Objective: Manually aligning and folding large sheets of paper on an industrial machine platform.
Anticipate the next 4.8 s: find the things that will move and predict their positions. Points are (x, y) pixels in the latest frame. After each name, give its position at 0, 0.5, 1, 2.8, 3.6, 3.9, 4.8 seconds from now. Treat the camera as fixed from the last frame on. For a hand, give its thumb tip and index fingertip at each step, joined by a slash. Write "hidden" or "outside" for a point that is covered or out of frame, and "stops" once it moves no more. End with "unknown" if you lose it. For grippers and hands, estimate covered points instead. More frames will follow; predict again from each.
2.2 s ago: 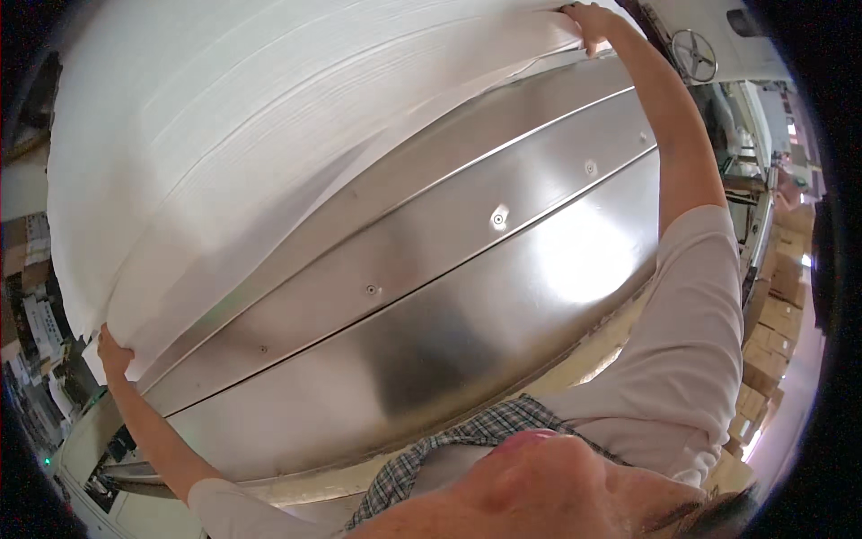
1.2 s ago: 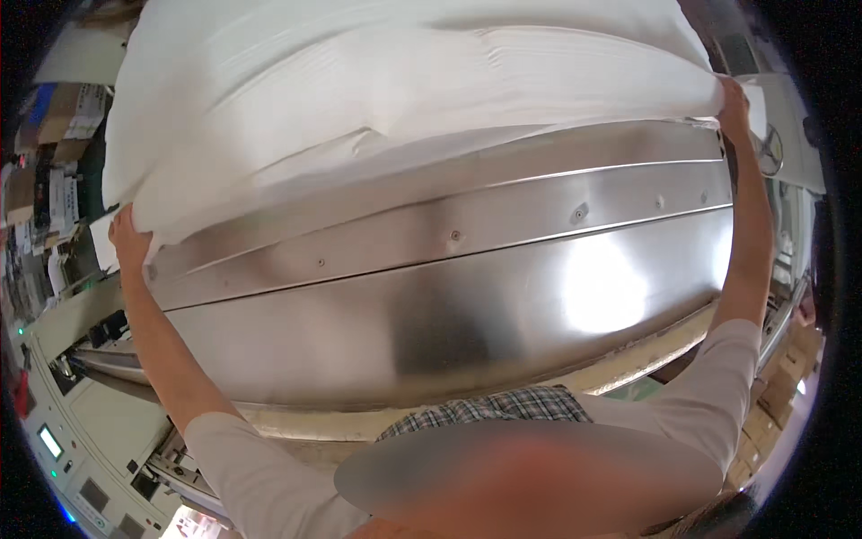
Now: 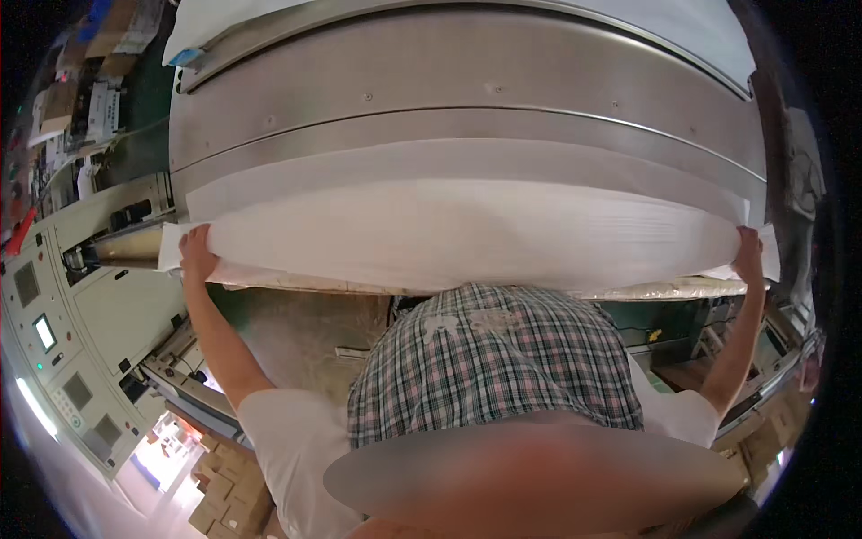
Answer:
long stack of white folded paper: (465, 232) (465, 185) (458, 159) (458, 159) (399, 149) (465, 146) (506, 156)
loose white paper sheet: hidden hidden hidden (415, 5) (436, 2) stops
left hand: (208, 250)/(206, 224) (226, 172)/(235, 161) (214, 220)/(207, 214) (144, 142)/(140, 137) (177, 209)/(163, 210) (247, 160)/(235, 157) (246, 196)/(232, 185)
right hand: (740, 247)/(738, 222) (735, 190)/(729, 172) (706, 257)/(712, 245) (657, 11)/outside (411, 198)/(397, 192) (458, 209)/(448, 180) (724, 206)/(725, 199)

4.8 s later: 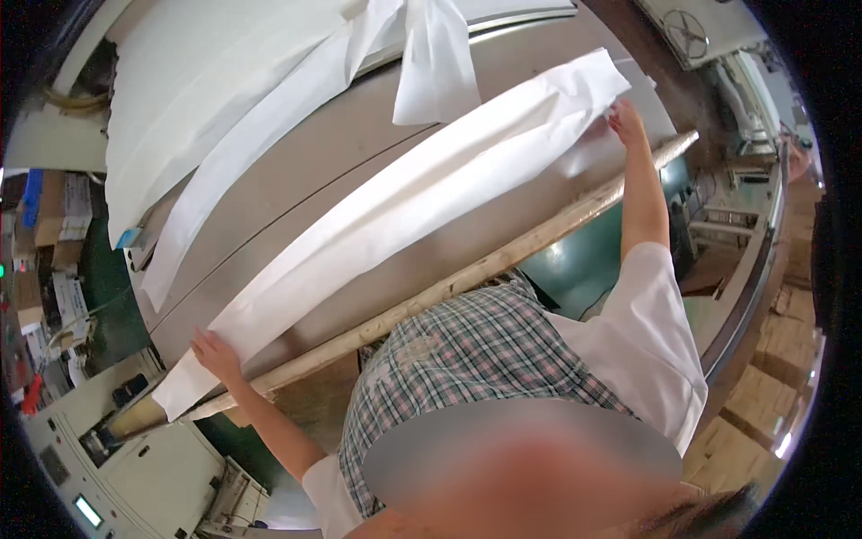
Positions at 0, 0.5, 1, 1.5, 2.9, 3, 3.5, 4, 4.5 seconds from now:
long stack of white folded paper: (418, 202) (432, 193) (423, 190) (420, 182) (334, 234) (311, 255) (263, 350) (218, 396) (99, 430)
left hand: (209, 332)/(195, 326) (214, 329)/(201, 323) (213, 333)/(201, 327) (211, 331)/(202, 327) (224, 329)/(217, 330) (228, 311)/(222, 315) (224, 354)/(206, 353) (243, 358)/(232, 351) (204, 323)/(193, 315)
right hand: (614, 107)/(612, 101) (618, 107)/(612, 105) (633, 66)/(629, 67) (629, 48)/(629, 50) (582, 56)/(582, 50) (594, 52)/(592, 48) (568, 123)/(560, 117) (388, 252)/(378, 241) (336, 147)/(328, 118)

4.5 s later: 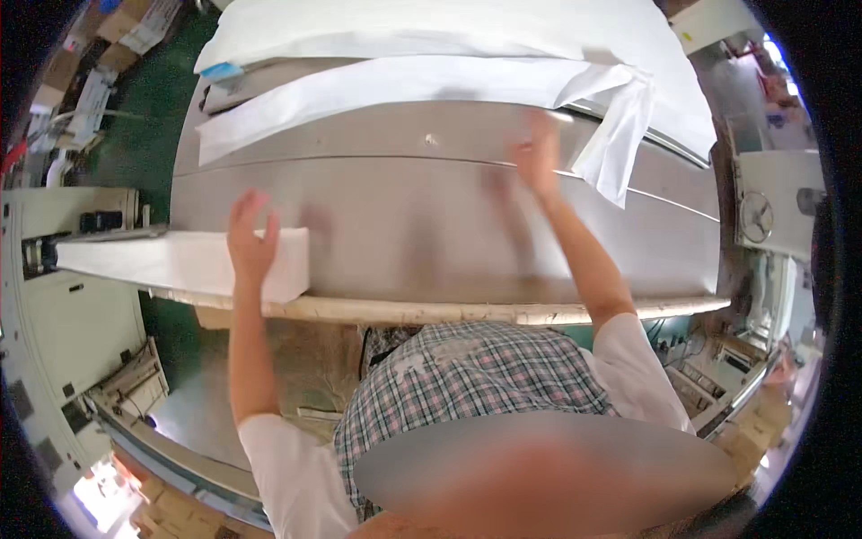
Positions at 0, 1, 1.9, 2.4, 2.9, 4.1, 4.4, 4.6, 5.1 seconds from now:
loose white paper sheet: (451, 78) (406, 221) (606, 191) hidden hidden hidden hidden hidden hidden
long stack of white folded paper: hidden hidden hidden hidden hidden (451, 52) (451, 52) (445, 51) (471, 50)
left hand: (276, 211)/(268, 193) (398, 262)/(411, 246) (573, 264)/(575, 238) (478, 259)/(472, 248) (480, 261)/(477, 252) (212, 47)/(216, 46) (213, 42)/(223, 42) (217, 49)/(224, 51) (319, 49)/(312, 25)
right hand: (522, 146)/(535, 121) (411, 297)/(373, 238) (670, 220)/(673, 209) (684, 187)/(678, 187) (630, 160)/(631, 161) (563, 179)/(565, 162) (564, 178)/(567, 162) (563, 178)/(566, 162) (550, 156)/(556, 149)

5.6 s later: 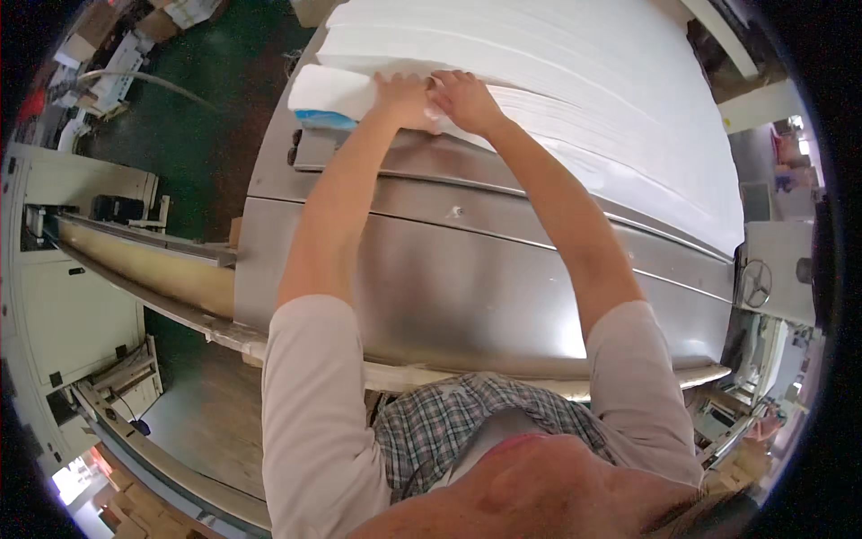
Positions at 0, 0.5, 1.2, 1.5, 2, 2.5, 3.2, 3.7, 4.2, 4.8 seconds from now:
long stack of white folded paper: (525, 124) (556, 153) (592, 161) (595, 159) (596, 183) (598, 214) (574, 212) (589, 174) (589, 174) (488, 154)
left hand: (427, 132)/(426, 82) (381, 125)/(392, 70) (338, 126)/(351, 88) (349, 100)/(356, 67) (385, 91)/(386, 62) (352, 164)/(360, 129) (354, 142)/(355, 140) (479, 135)/(480, 128) (435, 154)/(426, 142) (422, 164)/(417, 145)
right hand: (439, 92)/(439, 78) (631, 166)/(634, 142) (719, 228)/(721, 205) (730, 223)/(735, 208) (721, 234)/(726, 222) (720, 242)/(721, 229) (714, 244)/(706, 233) (708, 192)/(706, 185) (583, 143)/(575, 135) (398, 93)/(401, 87)

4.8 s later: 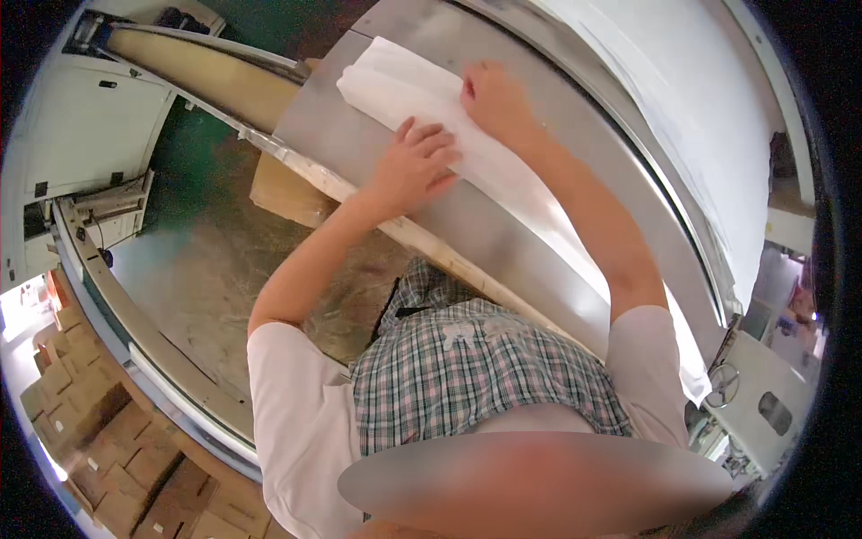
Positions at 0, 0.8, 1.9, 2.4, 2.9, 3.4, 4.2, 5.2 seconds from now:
long stack of white folded paper: (525, 189) (571, 203) (646, 308) (621, 296) (508, 244) (337, 132) outside outside
left hand: (449, 174)/(454, 153) (460, 72)/(450, 67) (487, 154)/(470, 133) (445, 169)/(437, 139) (463, 213)/(463, 183) (480, 250)/(489, 226) outside (587, 36)/(577, 13)
right hand: (466, 87)/(473, 82) (437, 165)/(421, 148) (695, 347)/(701, 347) (684, 338)/(684, 335) (623, 332)/(624, 312) (518, 235)/(517, 216) (616, 164)/(617, 168) (615, 164)/(617, 168)

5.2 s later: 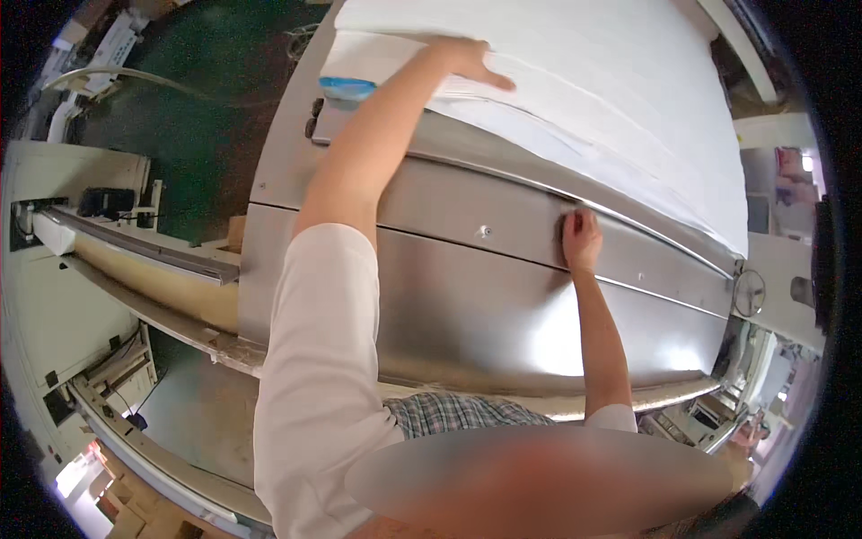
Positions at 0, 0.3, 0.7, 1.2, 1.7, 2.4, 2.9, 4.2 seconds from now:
long stack of white folded paper: (572, 121) (575, 119) (566, 129) (629, 169) (656, 182) (660, 198) (653, 197) (638, 189)
left hand: (500, 86)/(478, 53) (477, 112)/(482, 63) (462, 121)/(468, 63) (391, 104)/(400, 60) (370, 101)/(387, 62) (409, 77)/(414, 50) (396, 131)/(403, 97) (599, 202)/(605, 191)
right hand: (574, 213)/(577, 214) (547, 154)/(548, 154) (569, 103)/(575, 103) (689, 223)/(693, 186) (726, 249)/(732, 228) (728, 257)/(738, 246) (732, 256)/(734, 241) (717, 223)/(722, 208)

